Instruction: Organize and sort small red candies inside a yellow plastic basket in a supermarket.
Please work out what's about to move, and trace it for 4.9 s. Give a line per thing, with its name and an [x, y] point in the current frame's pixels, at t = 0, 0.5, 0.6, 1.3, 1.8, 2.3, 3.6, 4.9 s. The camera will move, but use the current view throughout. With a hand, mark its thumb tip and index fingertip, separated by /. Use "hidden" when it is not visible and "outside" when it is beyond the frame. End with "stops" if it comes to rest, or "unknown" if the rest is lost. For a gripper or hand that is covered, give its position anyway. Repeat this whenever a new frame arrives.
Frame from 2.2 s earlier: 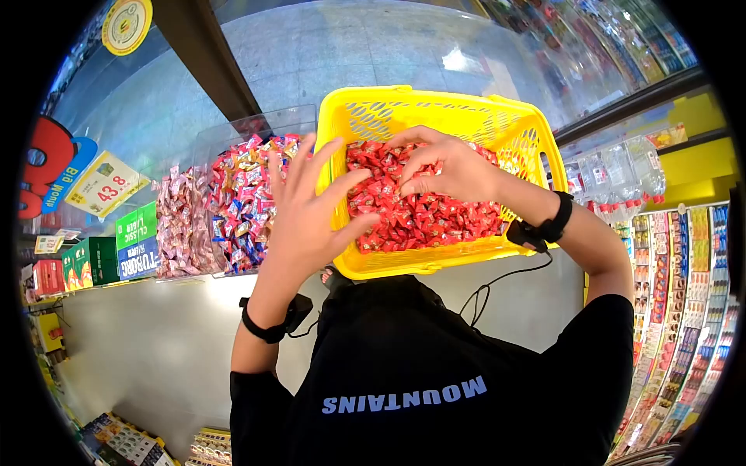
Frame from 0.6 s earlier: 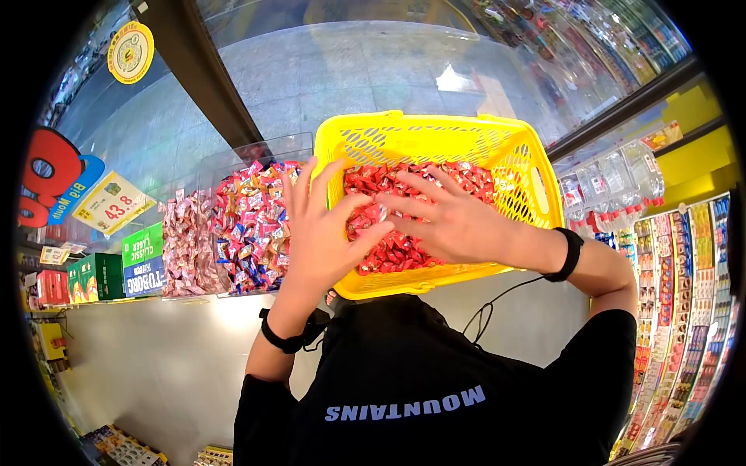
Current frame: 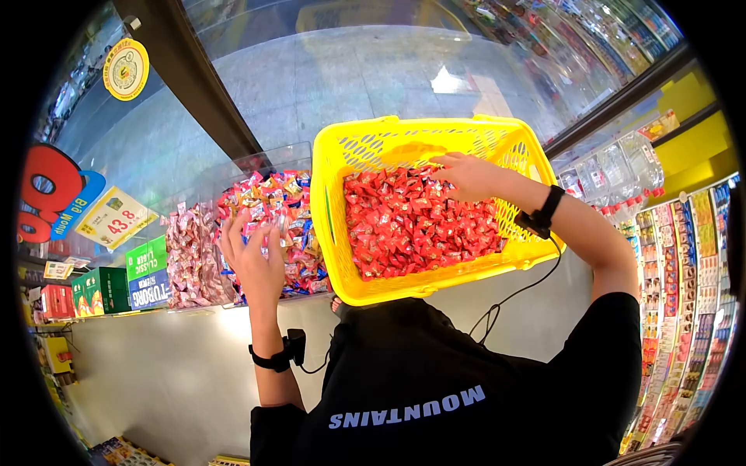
left hand: [277, 231]/[272, 229] [294, 237]/[286, 231] [300, 234]/[293, 227] [407, 248]/[402, 240] [408, 258]/[407, 243] [404, 261]/[400, 251] [408, 255]/[400, 247] [407, 264]/[403, 246]
right hand: [450, 197]/[429, 179] [446, 190]/[441, 185] [444, 189]/[443, 183] [427, 250]/[429, 229] [423, 257]/[427, 246] [423, 260]/[425, 248] [427, 256]/[425, 240] [425, 260]/[422, 242]

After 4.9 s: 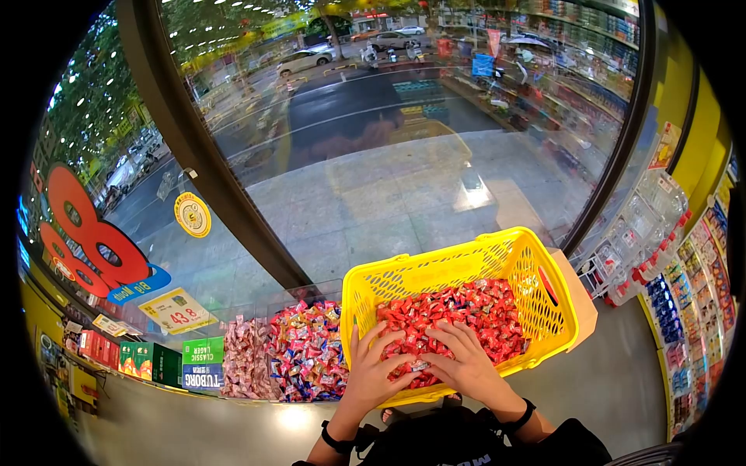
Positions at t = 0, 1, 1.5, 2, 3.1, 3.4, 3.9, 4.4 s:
blue and white wrapped candy: hidden hidden hidden hidden hidden [519, 319] [448, 353] [357, 348]
left hand: [416, 374]/[411, 360] [328, 354]/[310, 336] [321, 349]/[301, 323] [476, 278]/[487, 244] [508, 320]/[502, 297] [514, 354]/[514, 320] [441, 372]/[436, 350] [356, 354]/[351, 342]
right hand: [430, 371]/[424, 357] [428, 366]/[426, 356] [428, 371]/[424, 359] [514, 336]/[517, 323] [533, 323]/[537, 309] [528, 325]/[530, 312] [465, 362]/[463, 357] [420, 370]/[410, 362]

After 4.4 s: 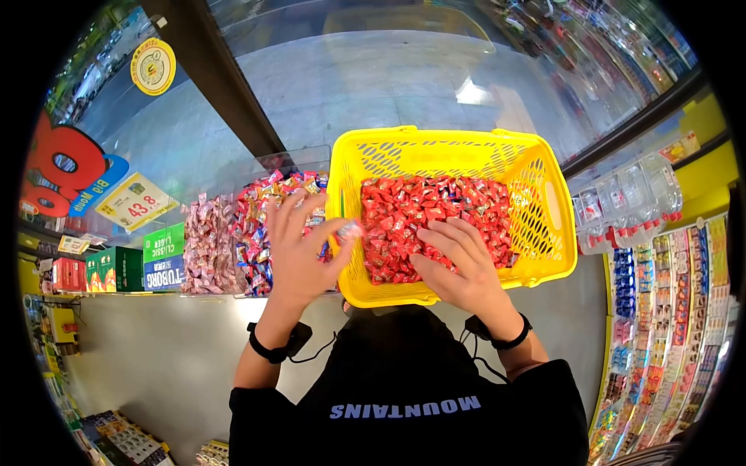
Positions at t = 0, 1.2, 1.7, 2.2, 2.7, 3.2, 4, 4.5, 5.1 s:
blue-wrapped candy: hidden hidden [453, 194] [450, 199] [411, 221] [344, 237] hidden hidden hidden
blue and white wrapped candy: hidden hidden hidden hidden hidden hidden [444, 190] [446, 198] [373, 237]
left hand: [345, 240]/[341, 223] [403, 257]/[405, 225] [398, 250]/[400, 219] [399, 249]/[400, 221] [404, 252]/[405, 217] [343, 248]/[333, 234] [301, 256]/[287, 236] [336, 248]/[321, 221] [371, 246]/[360, 238]
right hand: [424, 267]/[416, 256] [466, 213]/[450, 197] [469, 211]/[453, 199] [464, 213]/[449, 207] [451, 247]/[416, 226] [455, 254]/[430, 232] [458, 211]/[446, 201] [459, 226]/[440, 213] [445, 269]/[411, 248]

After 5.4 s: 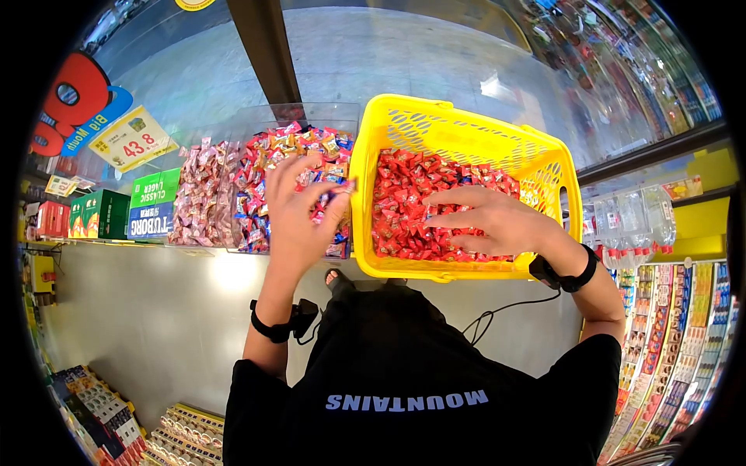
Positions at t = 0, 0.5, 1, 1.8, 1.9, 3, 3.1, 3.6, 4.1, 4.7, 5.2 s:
pink-wrapped candy: hidden [416, 224] [339, 186] hidden hidden hidden hidden hidden hidden hidden hidden
dark and silver wrapped candy: hidden hidden hidden hidden hidden hidden hidden hidden hidden [532, 198] [513, 227]
left hand: [343, 197]/[332, 190] [411, 231]/[401, 220] [329, 191]/[325, 188] [327, 212]/[323, 193] [326, 211]/[323, 192] [315, 208]/[306, 189] [328, 197]/[329, 171] [506, 199]/[518, 184] [476, 211]/[486, 186] [529, 207]/[535, 194] [487, 258]/[501, 235]
right hand: [456, 241]/[429, 223] [442, 251]/[424, 234] [472, 234]/[451, 208] [440, 189]/[425, 181] [438, 189]/[417, 178] [490, 264]/[484, 242] [501, 260]/[497, 240] [525, 244]/[530, 226] [527, 245]/[531, 229] [537, 236]/[547, 219] [514, 239]/[522, 226]

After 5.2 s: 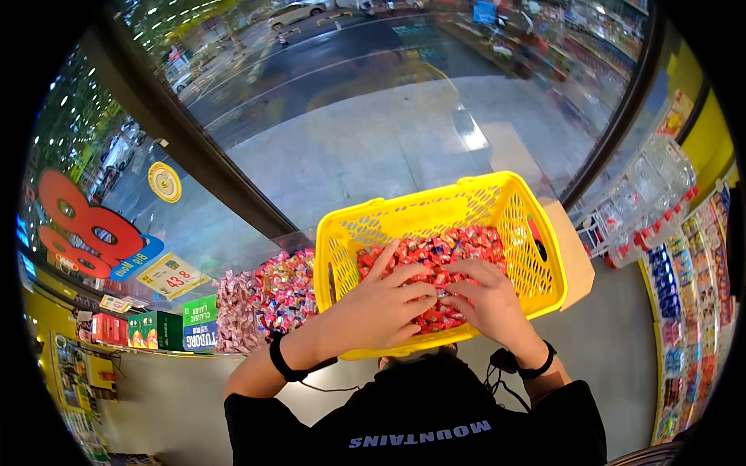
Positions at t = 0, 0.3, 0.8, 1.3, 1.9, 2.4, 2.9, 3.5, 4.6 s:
dark and silver wrapped candy: [439, 294] [391, 306] [302, 293] hidden hidden hidden hidden hidden hidden
blue-wrapped candy: hidden hidden hidden hidden [392, 260] [385, 306] [307, 297] hidden hidden
left hand: [418, 328]/[429, 304] [386, 329]/[384, 313] [300, 301]/[294, 298] [301, 312]/[287, 298] [310, 312]/[300, 297] [392, 326]/[381, 306] [312, 308]/[302, 301] [330, 316]/[319, 288] [401, 268]/[411, 222]
right hand: [448, 302]/[449, 289] [400, 325]/[398, 315] [387, 306]/[384, 293] [469, 269]/[463, 261] [412, 288]/[392, 273] [406, 339]/[399, 324] [422, 319]/[412, 299] [437, 305]/[433, 295] [483, 305]/[484, 291]

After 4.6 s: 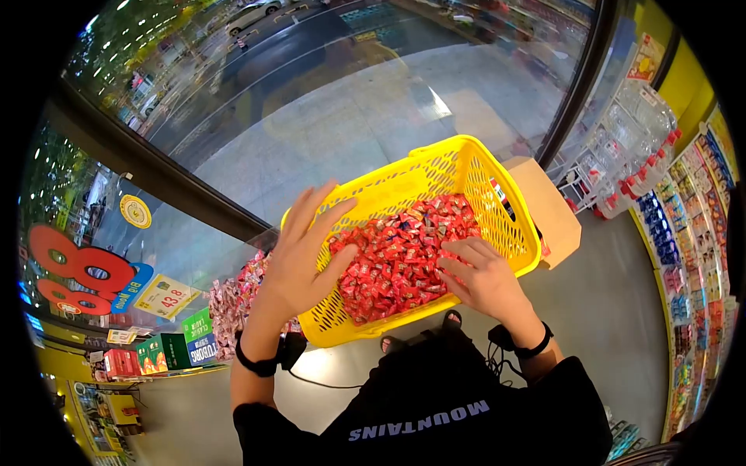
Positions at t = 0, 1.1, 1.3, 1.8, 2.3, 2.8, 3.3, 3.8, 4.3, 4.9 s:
gold-wrapped candy: hidden hidden hidden hidden [443, 244] [440, 238] [447, 245] [431, 260] [267, 285] hidden
left hand: [343, 250]/[345, 204] [455, 240]/[458, 219] [450, 240]/[453, 224] [447, 235]/[448, 226] [445, 237]/[442, 233] [439, 248]/[438, 238] [445, 246]/[437, 233] [438, 268]/[429, 256] [269, 294]/[263, 291] [292, 308]/[278, 296]
right hand: [446, 275]/[444, 261] [462, 273]/[465, 262] [464, 272]/[463, 262] [466, 265]/[466, 253] [472, 247]/[475, 234] [470, 262]/[468, 250] [470, 253]/[468, 239] [455, 267]/[449, 248] [404, 283]/[394, 267] [415, 240]/[401, 231]

